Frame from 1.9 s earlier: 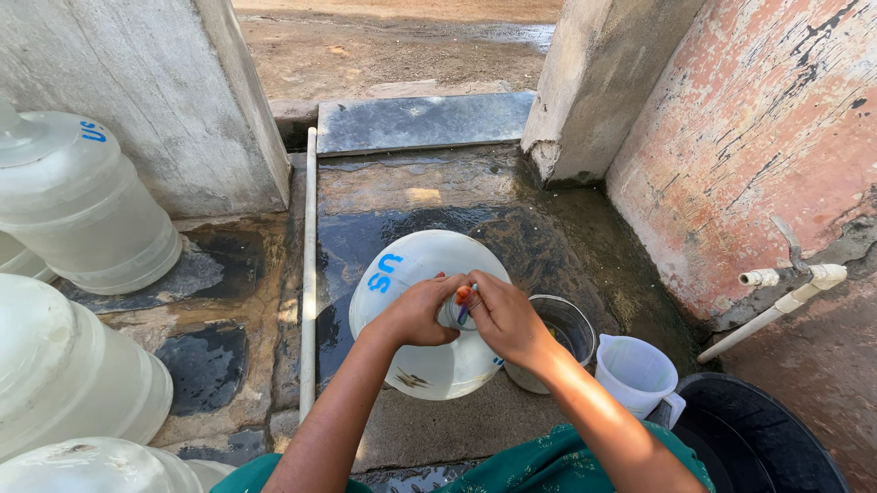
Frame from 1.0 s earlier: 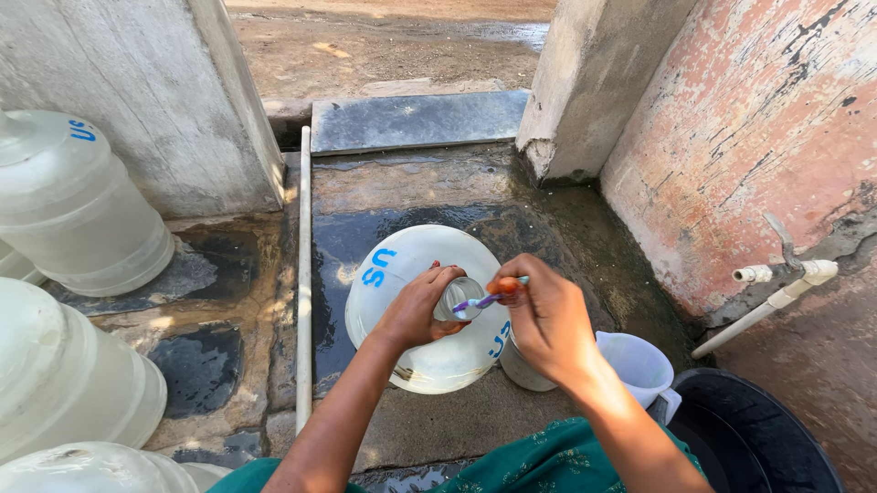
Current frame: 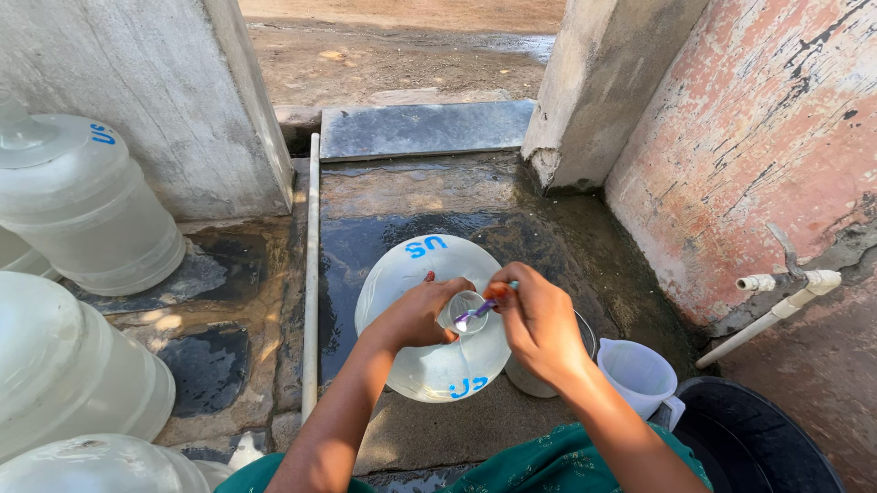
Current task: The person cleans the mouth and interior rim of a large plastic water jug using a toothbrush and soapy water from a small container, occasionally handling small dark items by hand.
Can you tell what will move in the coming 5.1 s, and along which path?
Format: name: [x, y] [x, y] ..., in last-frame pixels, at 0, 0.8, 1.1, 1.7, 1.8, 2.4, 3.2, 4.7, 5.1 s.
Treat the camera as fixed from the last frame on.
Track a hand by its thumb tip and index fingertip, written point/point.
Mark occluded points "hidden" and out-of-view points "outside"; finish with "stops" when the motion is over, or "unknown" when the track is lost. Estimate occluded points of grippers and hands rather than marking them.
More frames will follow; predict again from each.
purple and teal toothbrush: [486, 305] [467, 307] [483, 299] [490, 305] [495, 310] [492, 307] [471, 300] [489, 298] [473, 303]
left hand: [454, 342]/[473, 292] [460, 339]/[467, 281] [462, 339]/[474, 287] [463, 337]/[475, 286] [463, 337]/[474, 286] [466, 334]/[474, 282] [454, 331]/[467, 277] [454, 325]/[467, 277] [472, 329]/[461, 276]
right hand: [508, 293]/[496, 288] [467, 293]/[471, 295] [501, 287]/[491, 284] [506, 298]/[499, 293] [513, 306]/[506, 303] [503, 298]/[501, 299] [471, 293]/[473, 286] [512, 300]/[500, 283] [485, 300]/[476, 288]

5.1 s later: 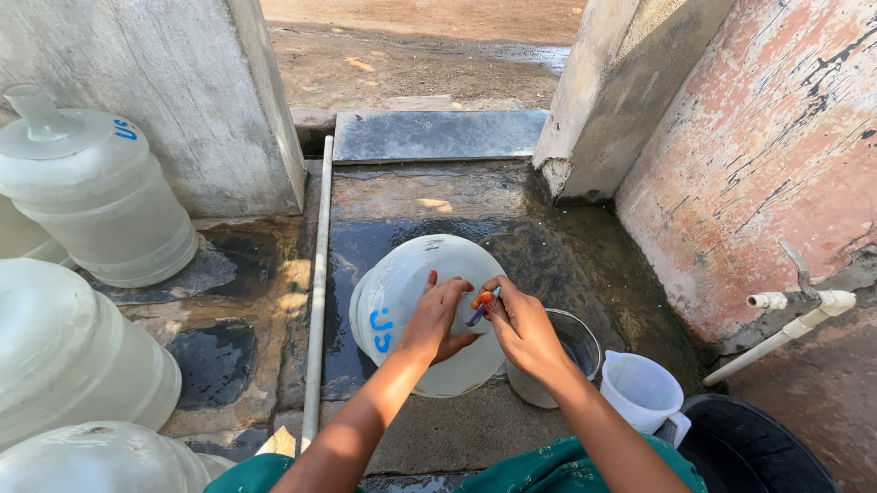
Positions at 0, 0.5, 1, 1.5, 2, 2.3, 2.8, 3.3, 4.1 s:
purple and teal toothbrush: [481, 310] [478, 308] [484, 308] [480, 298] [470, 292] [481, 293] [482, 292] [468, 295] [483, 299]
left hand: [478, 335]/[470, 283] [462, 347]/[473, 295] [459, 349]/[477, 302] [455, 336]/[469, 285] [457, 331]/[468, 284] [457, 331]/[470, 282] [457, 329]/[468, 280] [473, 320]/[460, 269] [454, 327]/[464, 276]
right hand: [493, 307]/[484, 295] [484, 296]/[479, 295] [492, 294]/[484, 290] [490, 283]/[482, 284] [474, 271]/[472, 286] [495, 271]/[487, 283] [492, 267]/[487, 278] [470, 280]/[469, 286] [494, 286]/[491, 290]

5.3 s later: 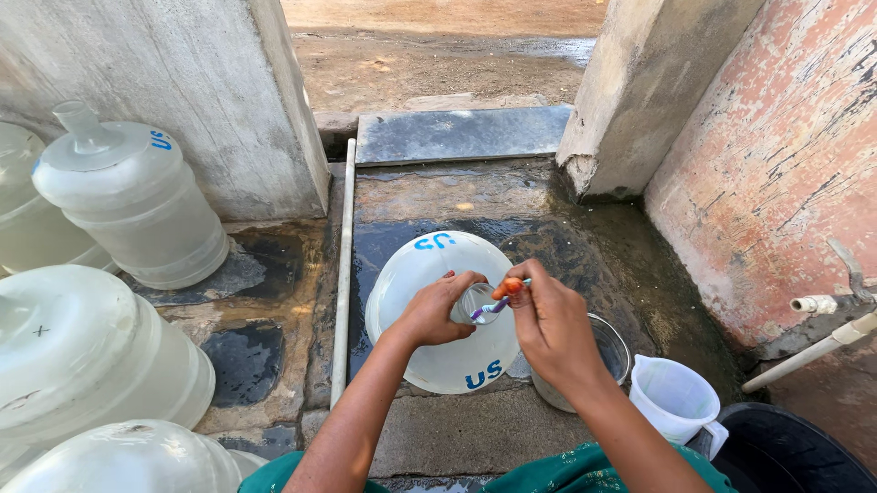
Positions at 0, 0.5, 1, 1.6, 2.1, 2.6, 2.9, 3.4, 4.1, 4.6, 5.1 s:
purple and teal toothbrush: [500, 303] [506, 303] [482, 303] [484, 306] [481, 308] [485, 306] [503, 307] [504, 299] [505, 306] [486, 299] [488, 301]
left hand: [472, 331]/[483, 283] [471, 331]/[483, 283] [484, 327]/[473, 274] [472, 338]/[483, 286] [474, 342]/[493, 284] [473, 341]/[490, 290] [473, 338]/[489, 289] [481, 341]/[496, 295] [470, 331]/[482, 285] [477, 321]/[477, 270] [471, 331]/[479, 280]
right hand: [513, 284]/[508, 290] [520, 287]/[516, 291] [485, 287]/[484, 292] [489, 290]/[487, 293] [481, 293]/[485, 295] [486, 289]/[484, 293] [516, 287]/[511, 293] [515, 270]/[511, 283] [526, 287]/[521, 294] [493, 280]/[488, 289] [491, 282]/[488, 288]

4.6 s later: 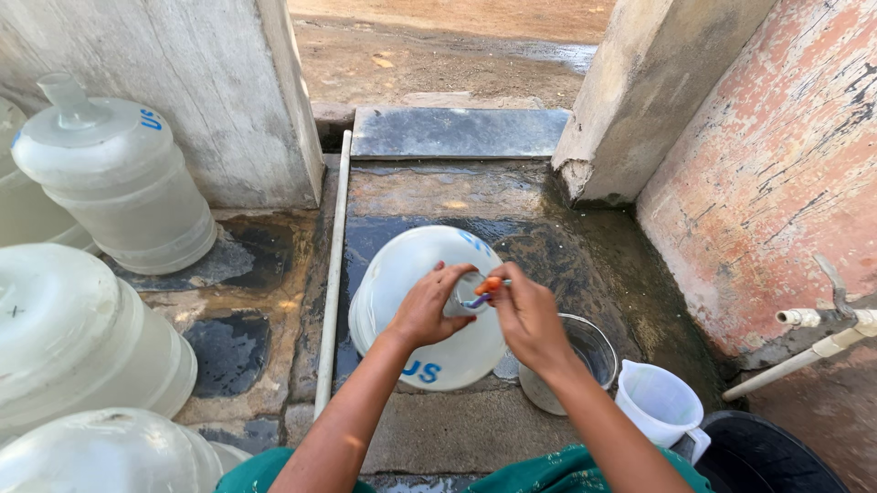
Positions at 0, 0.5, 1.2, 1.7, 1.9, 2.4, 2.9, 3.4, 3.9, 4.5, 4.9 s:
large translucent water jug with blue US lettering: [430, 307] [430, 310] [436, 314] [435, 314] [435, 310] [431, 309] [434, 314] [436, 316] [442, 313] [452, 313] [453, 311]
purple and teal toothbrush: [484, 297] [485, 299] [500, 299] [480, 302] [507, 303] [485, 295] [475, 303] [473, 310] [481, 304] [483, 303] [501, 308]
left hand: [472, 319]/[474, 268] [465, 328]/[476, 278] [466, 333]/[480, 287] [465, 333]/[477, 288] [462, 328]/[477, 283] [464, 324]/[470, 270] [456, 337]/[474, 282] [465, 341]/[486, 273] [482, 331]/[479, 276] [465, 336]/[480, 289] [467, 335]/[482, 284]
right hand: [492, 279]/[486, 287] [490, 280]/[486, 287] [516, 271]/[509, 283] [482, 282]/[482, 287] [530, 283]/[523, 288] [498, 277]/[491, 281] [480, 289]/[482, 289] [472, 292]/[478, 294] [484, 290]/[485, 289] [491, 288]/[488, 288] [514, 292]/[513, 295]

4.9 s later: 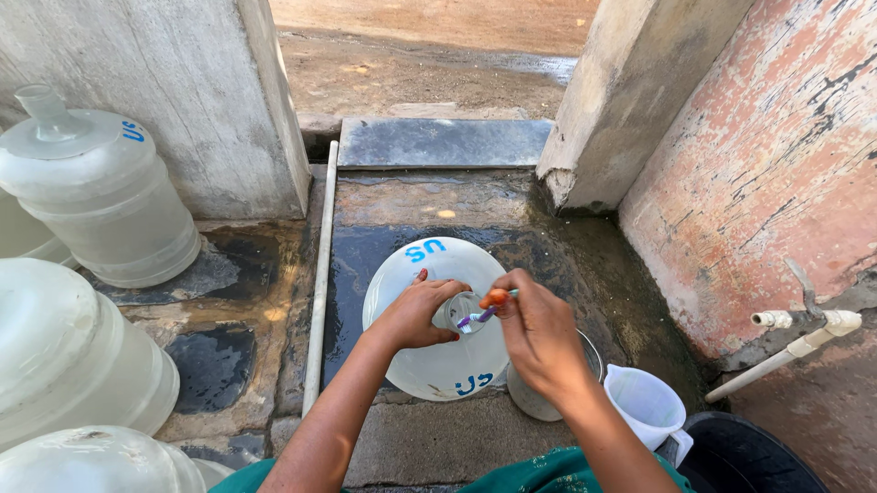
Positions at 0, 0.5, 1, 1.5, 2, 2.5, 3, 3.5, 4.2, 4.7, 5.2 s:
large translucent water jug with blue US lettering: [440, 318] [441, 320] [444, 319] [442, 318] [444, 316] [422, 319] [426, 320] [436, 317] stops
purple and teal toothbrush: [486, 312] [497, 310] [482, 311] [466, 317] [473, 313] [485, 306] [495, 309] [491, 307] [502, 301] [486, 304] [481, 305]
left hand: [454, 341]/[468, 290] [456, 344]/[471, 292] [455, 345]/[470, 292] [454, 343]/[469, 287] [475, 341]/[465, 288] [445, 345]/[462, 290] [458, 345]/[468, 294] [468, 336]/[468, 285] [466, 337]/[477, 287] stops
right hand: [498, 297]/[498, 300] [515, 289]/[509, 295] [491, 297]/[488, 294] [465, 301]/[471, 301] [472, 298]/[474, 295] [502, 291]/[497, 291] [506, 293]/[507, 294] [503, 290]/[499, 293] [517, 282]/[517, 286] [496, 287]/[496, 288] [483, 292]/[483, 290]

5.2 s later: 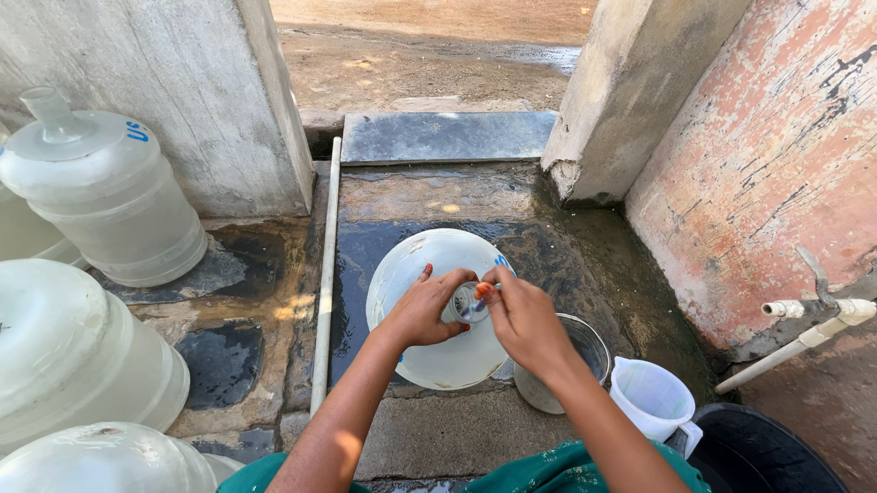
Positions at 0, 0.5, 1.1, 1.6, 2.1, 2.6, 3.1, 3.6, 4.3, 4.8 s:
large translucent water jug with blue US lettering: [444, 310] [446, 312] [448, 312] [428, 312] stops
purple and teal toothbrush: [484, 300] [476, 309] [475, 301] [480, 307] [488, 303] [485, 304] [475, 302] [465, 308] stops
right hand: [486, 287]/[486, 284] [476, 293]/[482, 294] [475, 294]/[479, 290] [491, 287]/[490, 289] [507, 281]/[501, 287] [497, 288]/[493, 289] [481, 286]/[476, 290] [466, 293]/[463, 294] [477, 297]/[477, 298] [467, 299]/[473, 299]

